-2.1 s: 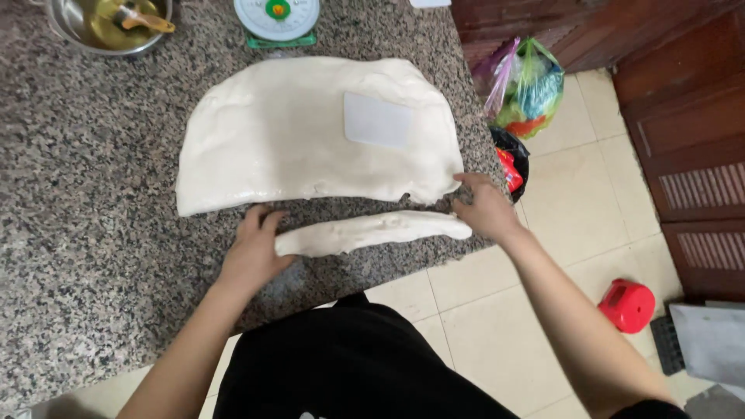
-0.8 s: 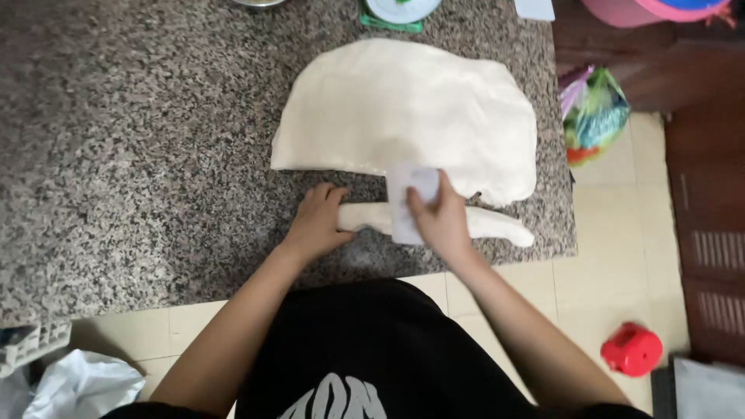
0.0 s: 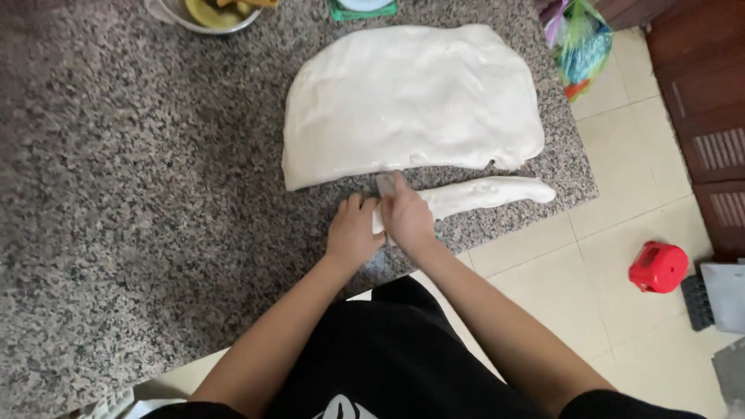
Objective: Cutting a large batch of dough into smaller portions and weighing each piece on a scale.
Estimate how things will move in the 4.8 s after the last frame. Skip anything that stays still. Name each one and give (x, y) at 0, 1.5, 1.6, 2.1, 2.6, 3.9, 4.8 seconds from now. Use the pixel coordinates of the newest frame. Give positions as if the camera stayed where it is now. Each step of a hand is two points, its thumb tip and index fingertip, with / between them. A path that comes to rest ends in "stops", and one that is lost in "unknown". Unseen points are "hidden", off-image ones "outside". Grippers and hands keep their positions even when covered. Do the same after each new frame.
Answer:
white plastic dough scraper: (387, 192) (477, 166) (476, 168) (420, 183) (364, 203) (489, 150) (483, 151)
small dough piece: (377, 219) outside outside (367, 188) (350, 206) outside outside
left hand: (382, 237)/(376, 202) outside outside (370, 207)/(356, 172) (362, 217)/(349, 197) outside outside
right hand: (385, 195)/(391, 174) (493, 147)/(495, 138) (492, 150)/(494, 141) (427, 169)/(428, 156) (365, 200)/(370, 177) (505, 131)/(509, 119) (500, 133)/(499, 123)

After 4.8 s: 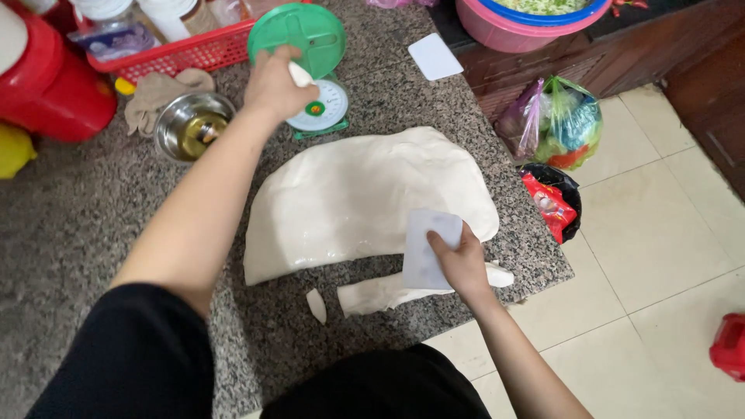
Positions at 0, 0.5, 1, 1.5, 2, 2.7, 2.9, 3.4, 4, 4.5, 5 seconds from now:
white plastic dough scraper: (430, 249) (341, 296) (305, 319) (279, 286) (342, 282) (425, 237) (415, 235) (393, 252) (328, 293) (419, 262) (397, 266)
small dough piece: (300, 76) (294, 317) (285, 322) (260, 281) (230, 231) (293, 61) (292, 57) (280, 70) (280, 70) (297, 63) (206, 107)
left hand: (313, 93)/(292, 54) (279, 305)/(298, 317) (297, 336)/(282, 304) (289, 328)/(282, 303) (252, 236)/(222, 211) (302, 73)/(272, 28) (302, 70)/(271, 24) (304, 136)/(303, 121) (284, 283)/(288, 264) (303, 76)/(281, 27) (210, 128)/(165, 95)
right hand: (431, 234)/(435, 223) (335, 281)/(341, 265) (298, 312)/(310, 284) (278, 302)/(282, 288) (334, 265)/(341, 250) (428, 221)/(435, 210) (417, 220)/(422, 209) (394, 237)/(401, 225) (324, 278)/(333, 259) (419, 245)/(430, 232) (396, 252)/(403, 240)

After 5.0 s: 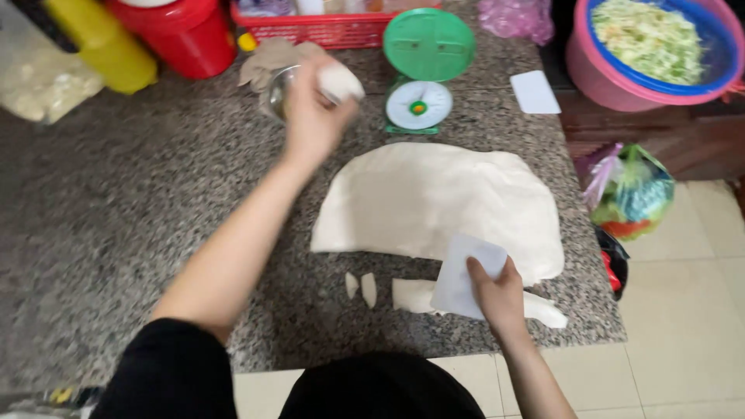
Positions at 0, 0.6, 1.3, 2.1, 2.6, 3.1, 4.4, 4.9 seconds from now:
white plastic dough scraper: (467, 275) (439, 278) (430, 296) (429, 288) (499, 279) (497, 277) (462, 283) (456, 295)
small dough piece: (339, 83) (178, 162) stops
small dough piece: hidden hidden (420, 291) (399, 243) (420, 67) (418, 70) (223, 152) (223, 152)
left hand: (351, 99)/(331, 61) (250, 244)/(247, 226) (416, 312)/(419, 277) (401, 257)/(397, 220) (435, 81)/(418, 27) (435, 88)/(416, 31) (303, 234)/(301, 218) (436, 311)/(443, 268)
right hand: (471, 260)/(478, 252) (441, 264)/(451, 257) (431, 290)/(444, 271) (431, 280)/(454, 263) (505, 264)/(517, 256) (503, 263)/(516, 255) (463, 267)/(475, 259) (458, 286)/(480, 273)

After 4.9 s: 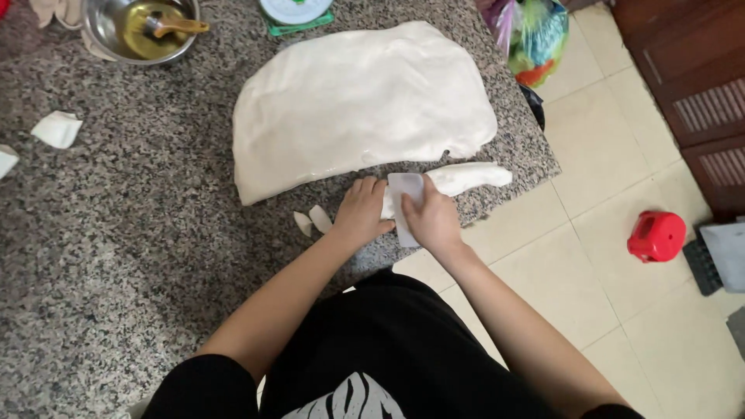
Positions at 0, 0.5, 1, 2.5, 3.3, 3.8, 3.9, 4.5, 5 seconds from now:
white plastic dough scraper: (405, 206) (391, 186) (417, 183) (439, 156) (428, 185) (426, 193) (423, 193) (421, 180) (421, 170)
small dough piece: (387, 204) (357, 143) (322, 70) outside (35, 204) stops
small dough piece: hidden hidden hidden hidden hidden (411, 190) (409, 192) (395, 166) outside
left hand: (390, 227)/(384, 183) (386, 219)/(382, 193) (342, 88)/(314, 33) outside (322, 214)/(320, 195) (417, 212)/(408, 175) (412, 212)/(406, 181) (398, 186)/(390, 144) outside
right hand: (405, 196)/(422, 176) (390, 190)/(397, 169) (415, 176)/(429, 161) (441, 141)/(449, 131) (429, 171)/(442, 158) (428, 186)/(443, 166) (424, 185)/(437, 164) (420, 180)/(433, 157) (422, 180)/(431, 159)

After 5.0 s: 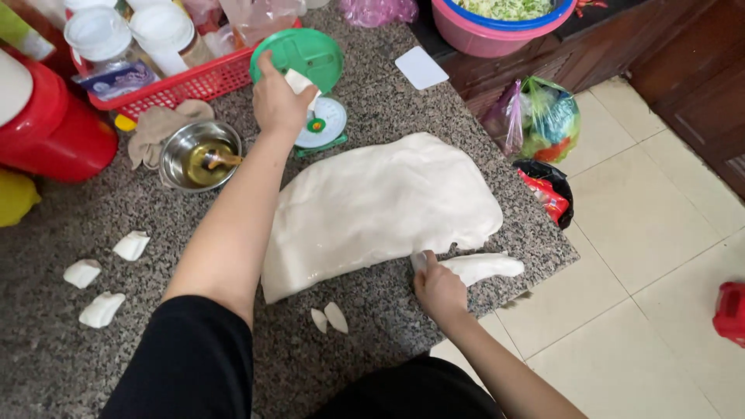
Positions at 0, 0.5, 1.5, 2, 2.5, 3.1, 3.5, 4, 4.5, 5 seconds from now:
white plastic dough scraper: (420, 263) (421, 263) (421, 276) (408, 291) (402, 284) (410, 295) (450, 281) (433, 278) (433, 265) (435, 253)
small dough piece: (300, 85) (301, 89) (393, 280) (397, 290) (353, 281) (138, 280) stops
small dough piece: hidden hidden hidden hidden hidden hidden hidden hidden (424, 280) (287, 64)
left hand: (313, 89)/(263, 51) (317, 87)/(265, 57) (401, 271)/(390, 273) (398, 310)/(387, 277) (351, 298)/(336, 278) (194, 291)/(192, 285) (406, 303)/(398, 263) (423, 295)/(418, 262) (421, 299)/(418, 273) (304, 74)/(256, 28)
right hand: (421, 274)/(429, 252) (422, 275)/(430, 255) (419, 273)/(437, 253) (406, 289)/(415, 266) (398, 283)/(408, 254) (404, 288)/(424, 262) (446, 271)/(468, 248) (433, 275)/(441, 248) (431, 268)/(437, 248) (436, 265)/(443, 245)

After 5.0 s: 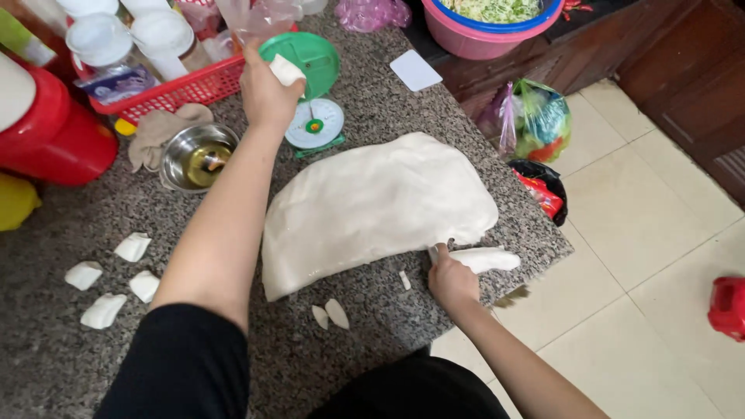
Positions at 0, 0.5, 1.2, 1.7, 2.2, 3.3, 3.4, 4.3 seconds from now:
white plastic dough scraper: (434, 255) (436, 253) (434, 254) (436, 255) (412, 293) (386, 276) (376, 279) (466, 286)
small dough piece: (286, 71) (297, 84) (300, 86) (384, 235) (381, 290) (95, 246) (48, 214) (163, 224)
left hand: (303, 81)/(256, 37) (312, 96)/(262, 51) (319, 97)/(270, 55) (388, 252)/(387, 221) (381, 309)/(389, 283) (71, 242)/(62, 240) outside (314, 239)/(303, 232)
right hand: (436, 266)/(442, 247) (439, 265)/(445, 249) (436, 265)/(444, 253) (436, 266)/(446, 249) (413, 280)/(433, 263) (383, 261)/(397, 247) (373, 263)/(386, 250) (471, 273)/(485, 264)

